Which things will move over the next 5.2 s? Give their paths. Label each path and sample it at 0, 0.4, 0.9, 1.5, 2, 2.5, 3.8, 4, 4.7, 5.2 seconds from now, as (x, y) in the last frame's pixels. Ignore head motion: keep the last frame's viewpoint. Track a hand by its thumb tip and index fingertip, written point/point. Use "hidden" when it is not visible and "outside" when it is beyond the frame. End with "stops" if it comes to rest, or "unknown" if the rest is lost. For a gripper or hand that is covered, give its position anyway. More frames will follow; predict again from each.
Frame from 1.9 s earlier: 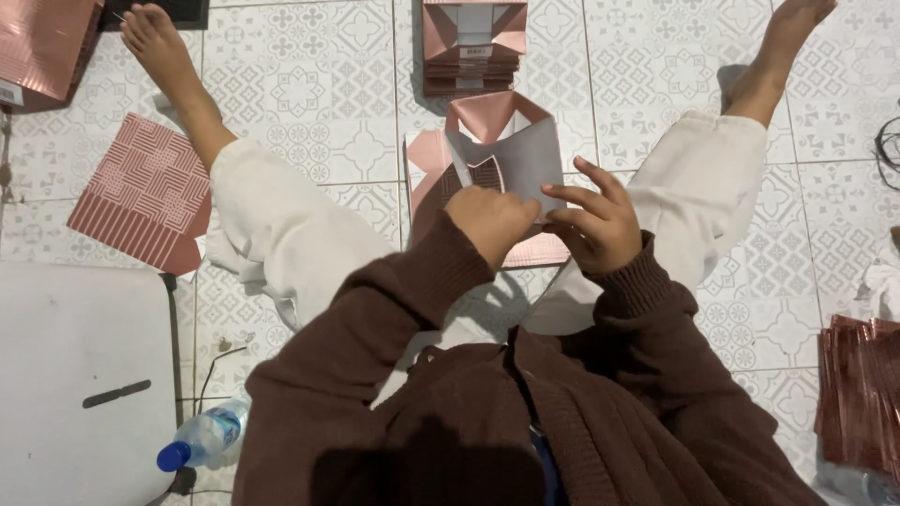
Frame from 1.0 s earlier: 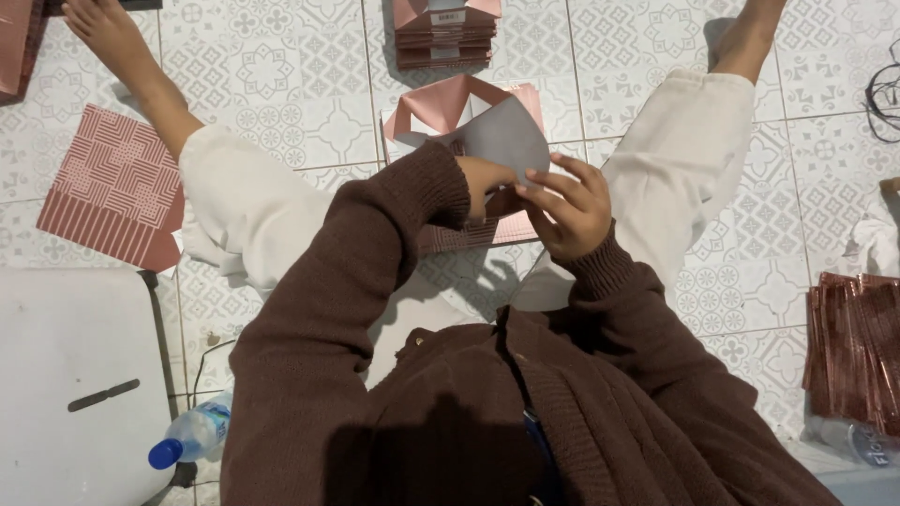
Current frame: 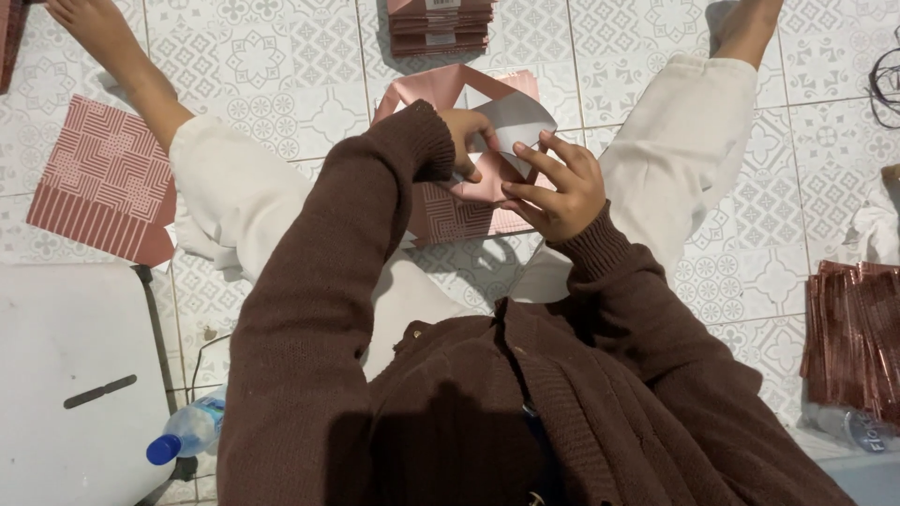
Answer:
pink patterned paper bag with grey inside: (467, 136) (462, 131) (461, 132) (465, 131) (476, 131) (466, 137) (479, 169) (480, 167) (486, 149) (489, 135)
left hand: (479, 188)/(489, 157) (497, 176)/(484, 182) (489, 189)/(481, 179) (486, 190)/(482, 188) (496, 197)/(485, 200) (499, 198)/(490, 203) (528, 129)/(524, 136) (504, 102)/(504, 112) (487, 146)/(488, 88) (484, 194)/(479, 175)
right hand: (499, 194)/(504, 184) (502, 188)/(508, 179) (505, 187)/(510, 180) (502, 189)/(507, 188) (492, 199)/(491, 183) (530, 175)/(545, 149) (535, 156)/(532, 160) (526, 157)/(533, 162) (555, 140)/(553, 135) (528, 164)/(545, 158)

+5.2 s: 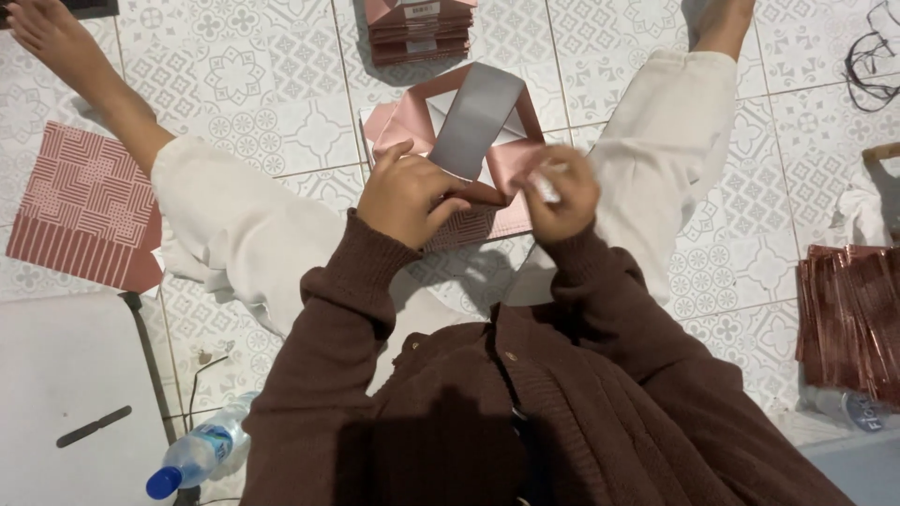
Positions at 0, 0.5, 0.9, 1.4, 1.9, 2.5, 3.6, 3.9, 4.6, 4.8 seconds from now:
pink patterned paper bag with grey inside: (467, 148) (471, 147) (468, 146) (458, 134) (441, 144) (437, 152) (439, 177) (437, 176) (446, 172) (453, 171)
left hand: (466, 205)/(459, 187) (472, 205)/(467, 191) (465, 197)/(463, 189) (485, 179)/(468, 184) (481, 177)/(467, 183) (493, 197)/(478, 186) (430, 248)/(415, 224) (419, 246)/(409, 233) (419, 247)/(413, 241) (417, 244)/(413, 244)
right hand: (507, 174)/(524, 167) (484, 196)/(486, 189) (482, 196)/(482, 195) (484, 196)/(484, 193) (496, 204)/(501, 200) (504, 199)/(502, 195) (432, 249)/(437, 215) (438, 247)/(430, 227) (423, 244)/(430, 234) (421, 241)/(428, 236)

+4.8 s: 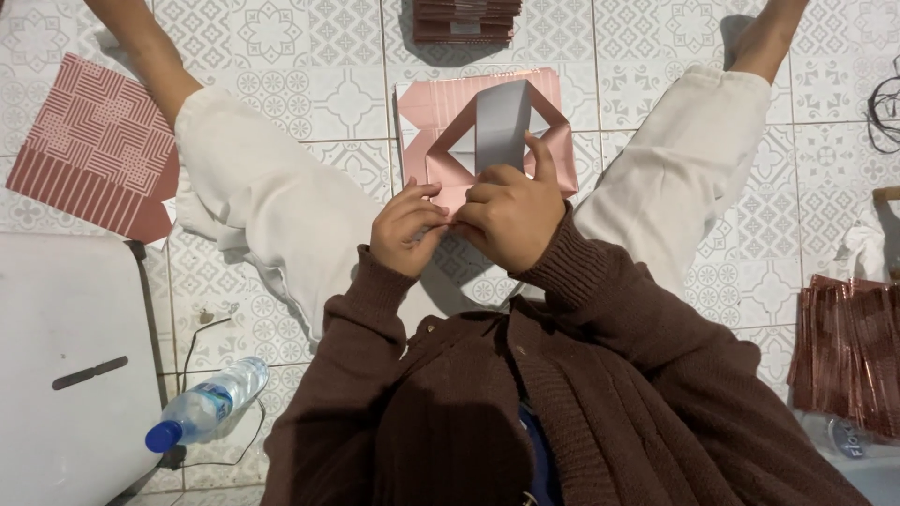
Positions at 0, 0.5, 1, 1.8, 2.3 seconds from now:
pink patterned paper bag with grey inside: (499, 148) (505, 147) (501, 153) (514, 160) (515, 169)
left hand: (451, 218)/(447, 218) (449, 215)/(445, 224) (446, 216)/(443, 224) (494, 220)/(495, 213) (502, 215)/(482, 212)
right hand: (457, 216)/(465, 211) (453, 199)/(462, 203) (471, 209)/(495, 204) (553, 219)/(557, 208) (550, 218)/(563, 206)

